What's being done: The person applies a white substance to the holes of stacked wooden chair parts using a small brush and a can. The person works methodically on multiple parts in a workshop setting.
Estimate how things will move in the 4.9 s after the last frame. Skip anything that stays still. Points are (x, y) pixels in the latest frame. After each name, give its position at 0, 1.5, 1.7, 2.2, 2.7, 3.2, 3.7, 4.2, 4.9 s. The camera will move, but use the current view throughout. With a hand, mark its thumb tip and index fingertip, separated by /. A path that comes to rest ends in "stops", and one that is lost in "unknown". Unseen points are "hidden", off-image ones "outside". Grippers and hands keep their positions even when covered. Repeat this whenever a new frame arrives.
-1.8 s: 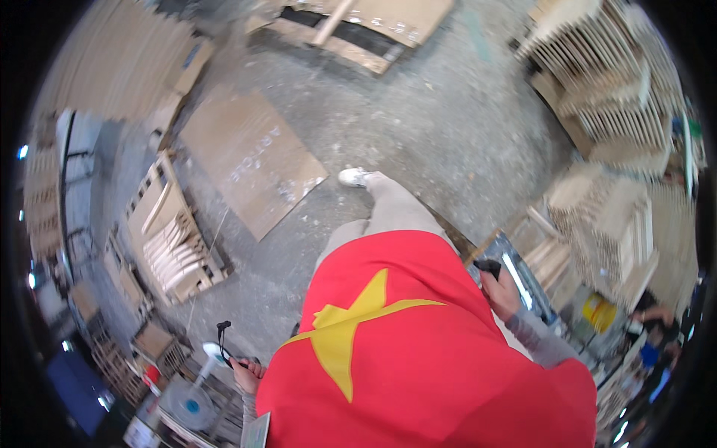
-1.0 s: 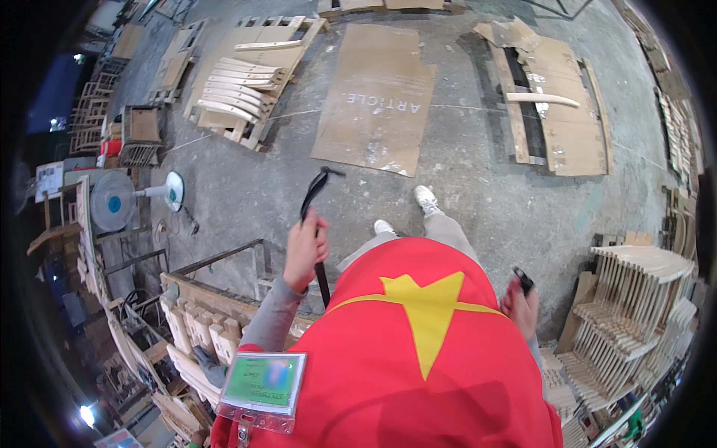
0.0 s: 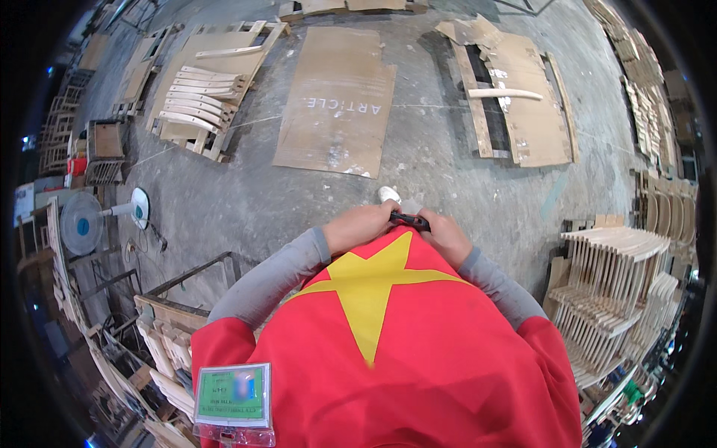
left hand: (394, 226)/(395, 212) (341, 286)/(347, 287) (331, 284)/(337, 284) (325, 260)/(332, 256) (277, 179)/(284, 174) (192, 258)/(199, 261) (200, 271)/(204, 274) (154, 288)/(164, 293) (213, 410)/(214, 416)
right hand: (417, 230)/(418, 223) (241, 219)/(237, 211) (217, 234)/(214, 227) (182, 258)/(182, 256) (180, 267)/(182, 268) (189, 276)/(192, 278) (177, 275)/(178, 275) (148, 248)/(153, 250) (147, 211)/(150, 211)

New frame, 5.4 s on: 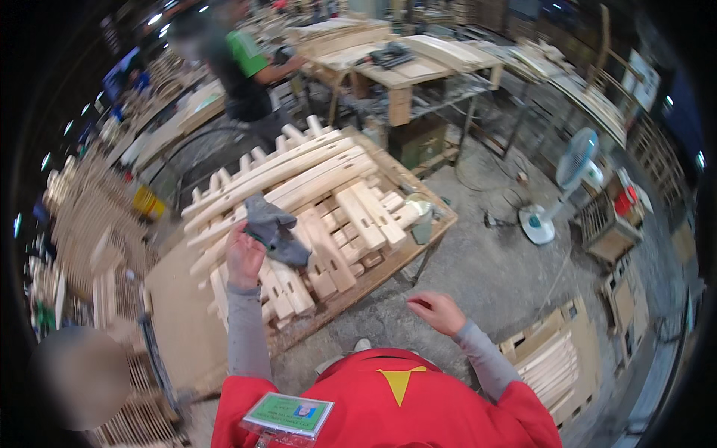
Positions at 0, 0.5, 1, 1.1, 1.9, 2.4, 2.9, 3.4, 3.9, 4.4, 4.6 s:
left hand: (239, 219)/(245, 213) (416, 265)/(420, 281) (439, 311)/(444, 315) (441, 308)/(448, 314) (478, 321)/(484, 336) (516, 292)/(529, 310) (492, 226)/(513, 238) (496, 194)/(527, 204) (470, 196)/(512, 191) (377, 252)/(375, 265) (318, 265)/(306, 250)
right hand: (410, 307)/(409, 303) (417, 299)/(440, 277) (451, 313)/(452, 311) (445, 313)/(445, 313) (428, 318)/(437, 311) (445, 299)/(452, 297) (442, 274)/(447, 273) (468, 283)/(490, 266) (433, 306)/(441, 303) (391, 334)/(399, 335) (387, 333)/(396, 333)

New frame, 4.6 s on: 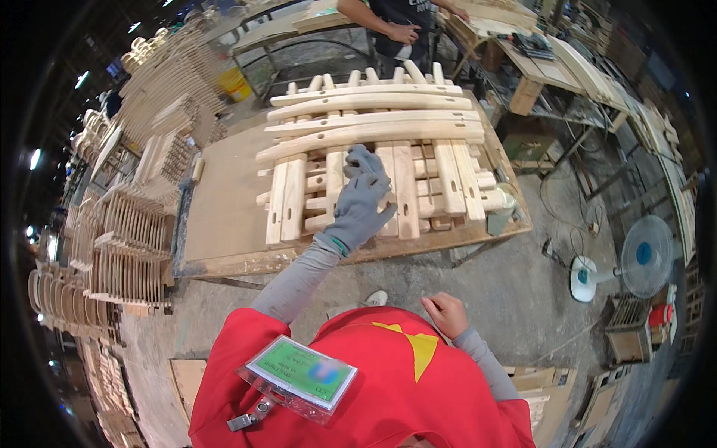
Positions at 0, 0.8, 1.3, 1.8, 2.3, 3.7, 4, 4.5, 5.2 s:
left hand: (399, 204)/(394, 185) (425, 204)/(423, 207) (466, 258)/(464, 250) (474, 271)/(469, 246) (457, 295)/(454, 289) (488, 334)/(493, 331) (478, 343)/(486, 341) (308, 327)/(308, 326) (314, 335)/(313, 337)
right hand: (424, 301)/(430, 306) (438, 232)/(455, 216) (476, 266)/(489, 253) (495, 285)/(494, 284) (465, 309)/(468, 301) (472, 271)/(474, 255) (510, 281)/(502, 269) (509, 306)/(506, 301) (510, 315)/(507, 310)

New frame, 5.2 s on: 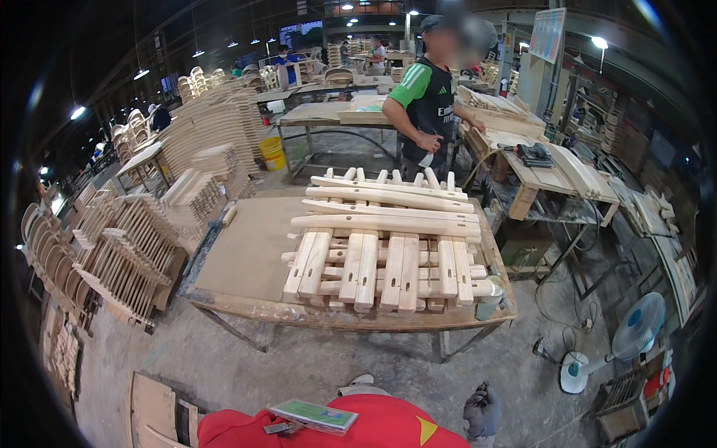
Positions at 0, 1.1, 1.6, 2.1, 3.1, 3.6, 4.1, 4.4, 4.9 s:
small can of white glue: (491, 289) (491, 289) (491, 289) (491, 289) (382, 287) (350, 259) (426, 234) (416, 224) (426, 231)
thin wooden glue brush: hidden hidden hidden hidden (431, 270) (448, 230) (466, 178) (467, 178) (452, 173)
gray-green sandpaper piece: (485, 310) (485, 310) (485, 310) (494, 306) (388, 232) (342, 226) (412, 181) (395, 177) (415, 178)
left hand: (300, 388)/(298, 390) (296, 384)/(290, 385) (392, 321)/(396, 323) (419, 305)/(423, 309) (377, 248)/(406, 247) (342, 237)/(362, 228) (409, 196)/(429, 194) (395, 190)/(414, 186) (405, 192)/(430, 188)
right hand: (491, 387)/(488, 382) (489, 382)/(485, 379) (480, 321)/(507, 326) (489, 315)/(490, 315) (428, 251)/(425, 253) (443, 242)/(436, 239) (457, 184)/(458, 178) (454, 186)/(456, 179) (440, 186)/(440, 179)

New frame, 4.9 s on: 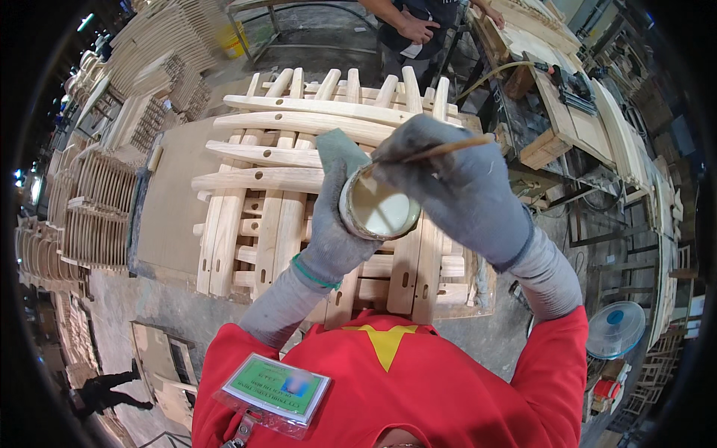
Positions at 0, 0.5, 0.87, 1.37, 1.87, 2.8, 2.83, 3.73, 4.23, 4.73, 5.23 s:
small can of white glue: (380, 202) (380, 205) (366, 191) (354, 205) (320, 253) (252, 198) (254, 197) (271, 155) (270, 157) (262, 149) (268, 148)
thin wooden glue brush: (431, 152) (444, 184) (444, 168) (428, 231) (379, 272) (207, 182) (208, 183) (301, 75) (287, 71) (286, 72) (262, 90)
gray-green sandpaper piece: (338, 149) (339, 148) (286, 154) (254, 213) (222, 251) (158, 169) (160, 166) (197, 133) (195, 133) stops
left hand: (325, 164)/(382, 155) (334, 164)/(382, 163) (293, 175)/(329, 148) (272, 220)/(307, 181) (265, 277)/(284, 239) (177, 178)/(201, 169) (179, 176)/(203, 166) (211, 139)/(234, 124) (208, 142)/(233, 127) (204, 140)/(227, 123) (206, 139)/(229, 122)
right hand: (394, 181)/(394, 165) (418, 213)/(417, 195) (413, 177)/(422, 164) (417, 219)/(436, 215) (363, 286)/(365, 277) (200, 197)/(203, 179) (201, 196)/(205, 178) (299, 65)/(306, 65) (274, 77)/(287, 76) (280, 82)/(280, 75) (240, 110)/(245, 108)

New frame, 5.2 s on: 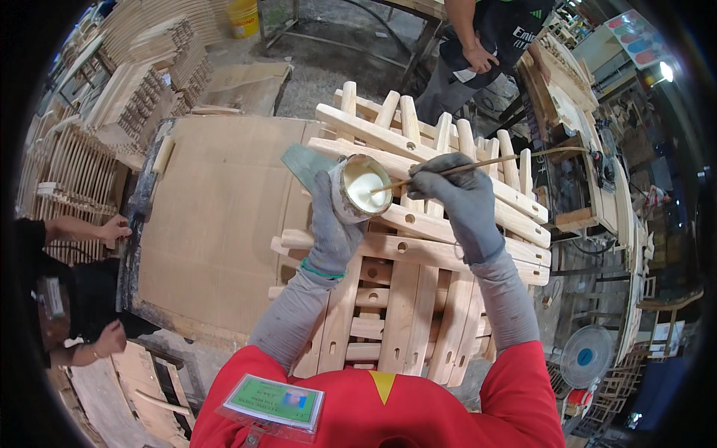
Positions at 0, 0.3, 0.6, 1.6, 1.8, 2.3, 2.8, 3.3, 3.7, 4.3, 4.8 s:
small can of white glue: (362, 188) (371, 194) (374, 194) (371, 193) (372, 193) (405, 214) (486, 241) (496, 194) (495, 194) (509, 199) (508, 205)
thin wooden glue brush: (476, 166) (437, 179) (468, 162) (455, 145) (494, 162) (496, 213) (532, 254) (562, 217) (565, 208) (552, 188) (577, 226)
gray-green sandpaper piece: (305, 164) (316, 171) (322, 172) (312, 176) (311, 175) (342, 181) (459, 204) (472, 168) (470, 166) (488, 170) (484, 171)
left hand: (316, 176)/(353, 158) (335, 178)/(370, 162) (334, 178)/(372, 165) (325, 180)/(363, 162) (327, 181)/(361, 164) (357, 192)/(394, 177) (467, 214)/(491, 213) (480, 173)/(500, 174) (479, 174)/(496, 173) (492, 179)/(519, 188) (494, 182)/(507, 182)
right hand: (427, 173)/(425, 168) (447, 173)/(434, 171) (475, 152)/(467, 152) (437, 153)/(438, 147) (463, 170)/(463, 160) (495, 212)/(487, 202) (540, 253)/(532, 250) (567, 211)/(566, 212) (561, 201)/(559, 201) (543, 192)/(544, 192) (566, 224)/(565, 219)

